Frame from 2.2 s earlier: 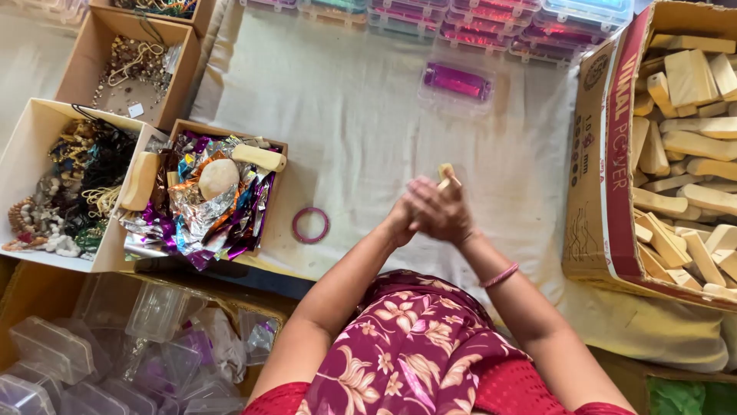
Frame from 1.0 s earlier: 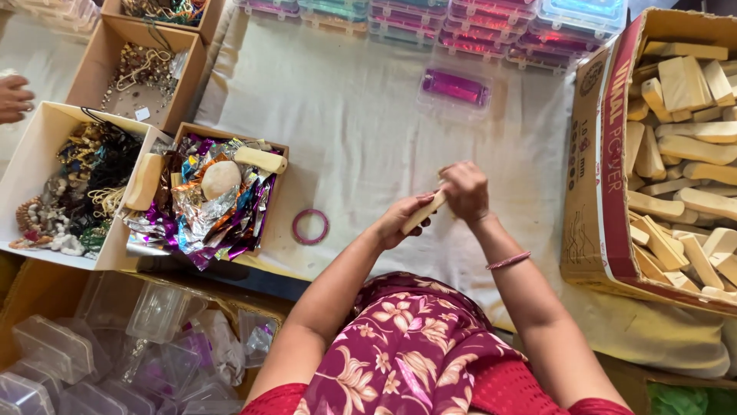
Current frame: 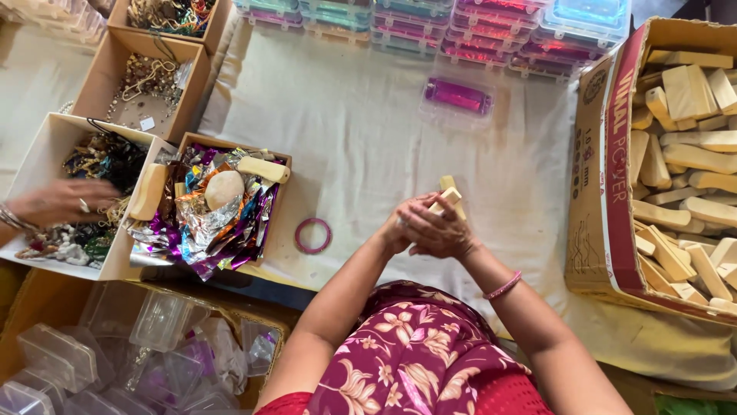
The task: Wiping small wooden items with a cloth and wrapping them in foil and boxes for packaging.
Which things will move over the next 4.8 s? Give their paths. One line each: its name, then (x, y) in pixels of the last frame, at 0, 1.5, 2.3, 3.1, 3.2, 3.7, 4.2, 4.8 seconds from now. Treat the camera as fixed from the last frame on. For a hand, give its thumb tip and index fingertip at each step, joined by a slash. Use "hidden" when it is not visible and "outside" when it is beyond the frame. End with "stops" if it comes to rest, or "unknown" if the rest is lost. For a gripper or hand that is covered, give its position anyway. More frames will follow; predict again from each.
pale wooden block: (441, 204) (420, 209) (422, 216) (422, 210) (418, 204) (417, 208) (414, 207) (430, 204)
small white cloth: hidden hidden (437, 192) (446, 175) (444, 176) (437, 182) (433, 192) hidden
left hand: (432, 197)/(445, 195) (421, 193)/(431, 188) (417, 195)/(434, 195) (419, 194)/(428, 190) (416, 191)/(424, 181) (411, 190)/(425, 190) (406, 195)/(410, 192) (410, 217)/(411, 181)
right hand: (406, 251)/(399, 224) (452, 171)/(451, 170) (406, 231)/(407, 199) (450, 182)/(448, 174) (422, 214)/(420, 192) (436, 197)/(435, 185) (429, 215)/(427, 194) (414, 214)/(413, 200)

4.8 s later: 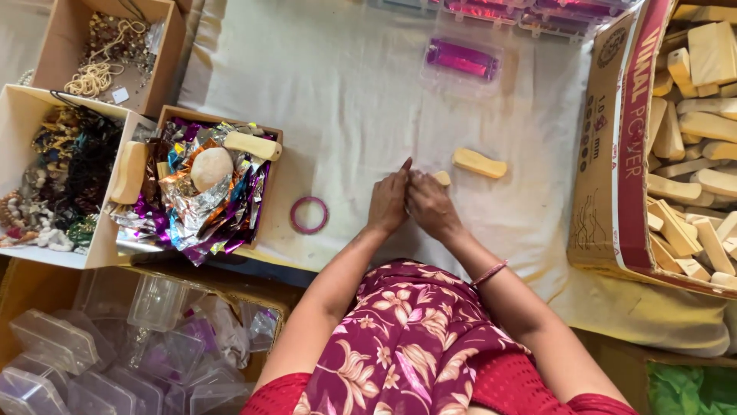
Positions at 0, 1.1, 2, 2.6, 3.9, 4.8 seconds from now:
small white cloth: hidden (445, 169) (429, 178) (452, 166) (439, 162) (440, 158)
left hand: (407, 197)/(408, 159) (417, 208)/(399, 166) (419, 211)/(401, 168) (416, 208)/(402, 167) (410, 202)/(398, 167) (425, 175)/(419, 149)
right hand: (411, 195)/(410, 181) (442, 193)/(434, 182) (433, 199)/(424, 190) (448, 184)/(441, 174) (438, 183)/(429, 174) (433, 179)/(429, 169)

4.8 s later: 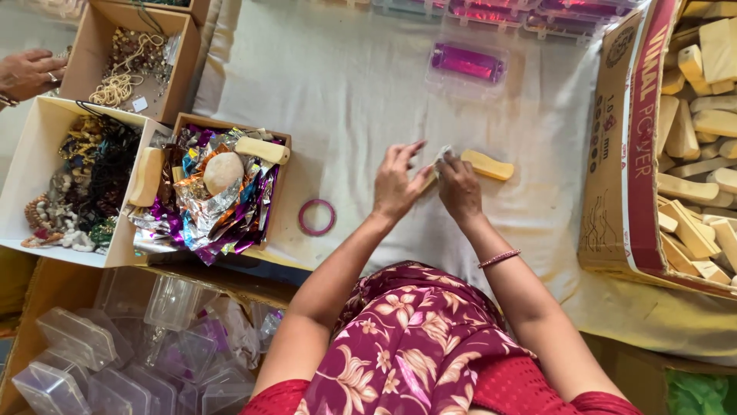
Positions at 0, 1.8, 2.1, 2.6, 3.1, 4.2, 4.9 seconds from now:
right hand: (437, 177)/(433, 167) (434, 181)/(424, 170) (427, 180)/(423, 167) (451, 172)/(445, 162) (440, 180)/(435, 164) (434, 176)/(424, 163) (434, 175)/(424, 160)

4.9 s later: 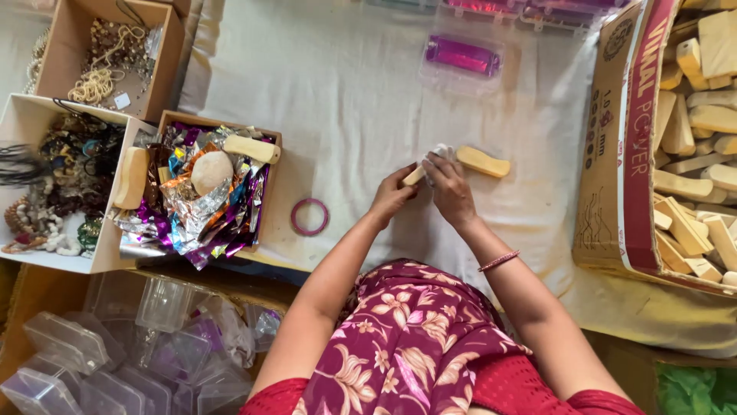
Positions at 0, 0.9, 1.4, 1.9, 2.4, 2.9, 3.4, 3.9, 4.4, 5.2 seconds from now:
pale wooden block: (419, 172) (429, 183) (436, 190) stops
pale wooden block: (483, 161) (448, 165) (431, 167) (432, 167) (422, 175) (420, 169) (431, 169) (411, 170) (405, 169) (404, 172)
small white cloth: (439, 154) (417, 176) (423, 171) (426, 169) (427, 161) (445, 148) (447, 149) (434, 149) (403, 164) (425, 153)
left hand: (418, 186)/(416, 163) (423, 196)/(408, 155) (411, 188)/(406, 166) (419, 183)/(411, 167) (406, 181)/(410, 161) (414, 183)/(403, 173) (414, 184)/(411, 174) (406, 184)/(402, 167) (391, 184)/(384, 163) (399, 187)/(385, 166)
right hand: (431, 179)/(421, 164) (429, 189)/(422, 170) (436, 192)/(427, 176) (442, 183)/(437, 168) (439, 183)/(426, 168) (444, 177)/(435, 163) (449, 173)/(436, 156) (438, 177)/(425, 157) (409, 182)/(401, 168) (420, 173)/(412, 162)

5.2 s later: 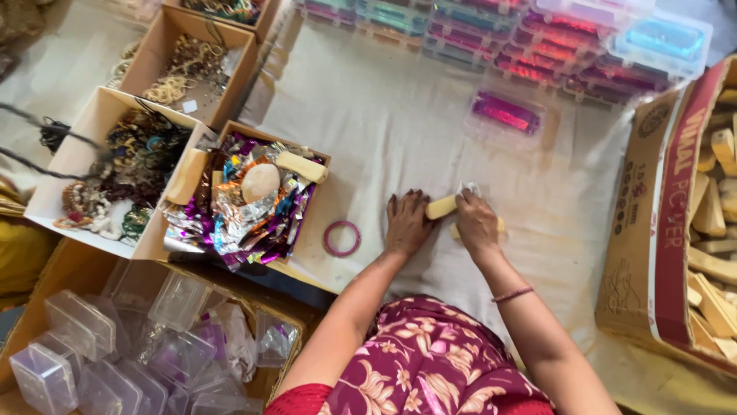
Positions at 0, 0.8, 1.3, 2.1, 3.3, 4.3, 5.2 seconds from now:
pale wooden block: (447, 205) (445, 203) (449, 212) (462, 201) (457, 195) (447, 196) (462, 202)
small white cloth: (468, 190) (461, 188) (471, 197) (449, 201) (453, 192) (459, 182) (518, 217)
left hand: (437, 219)/(427, 197) (436, 216)/(428, 196) (435, 228)/(435, 206) (442, 217)/(434, 201) (442, 204)/(445, 202) (431, 193)/(434, 197) (448, 212)/(445, 198)
right hand: (460, 208)/(453, 197) (458, 209)/(449, 194) (463, 214)/(457, 198) (459, 218)/(447, 206) (464, 213)/(452, 197) (469, 200)/(457, 187) (518, 224)/(517, 214)

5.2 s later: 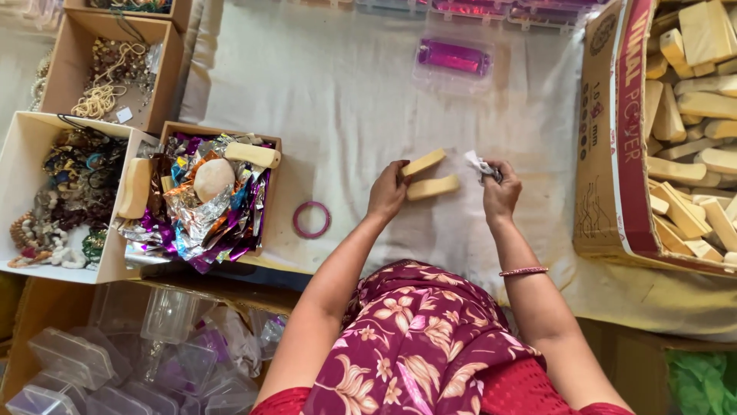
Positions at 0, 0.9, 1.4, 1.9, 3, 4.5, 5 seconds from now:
pale wooden block: (433, 187) (425, 178) (434, 173) (431, 175) (430, 185) (409, 185) (412, 202)
pale wooden block: (423, 163) (420, 171) (431, 165) (427, 166) (425, 174) (406, 175) (409, 194)
small white cloth: (480, 166) (436, 160) (410, 173) (405, 192) (426, 180) (431, 173) (447, 184)
left hand: (411, 175)/(405, 162) (417, 192)/(406, 164) (409, 197)/(396, 155) (401, 190)/(395, 152) (406, 180)/(418, 188) (404, 200)/(394, 171) (232, 209)/(223, 199)
right hand: (482, 173)/(480, 163) (440, 176)/(444, 155) (425, 185)/(419, 172) (418, 188)/(408, 179) (440, 193)/(426, 180) (444, 181)/(431, 166) (358, 169)/(349, 163)

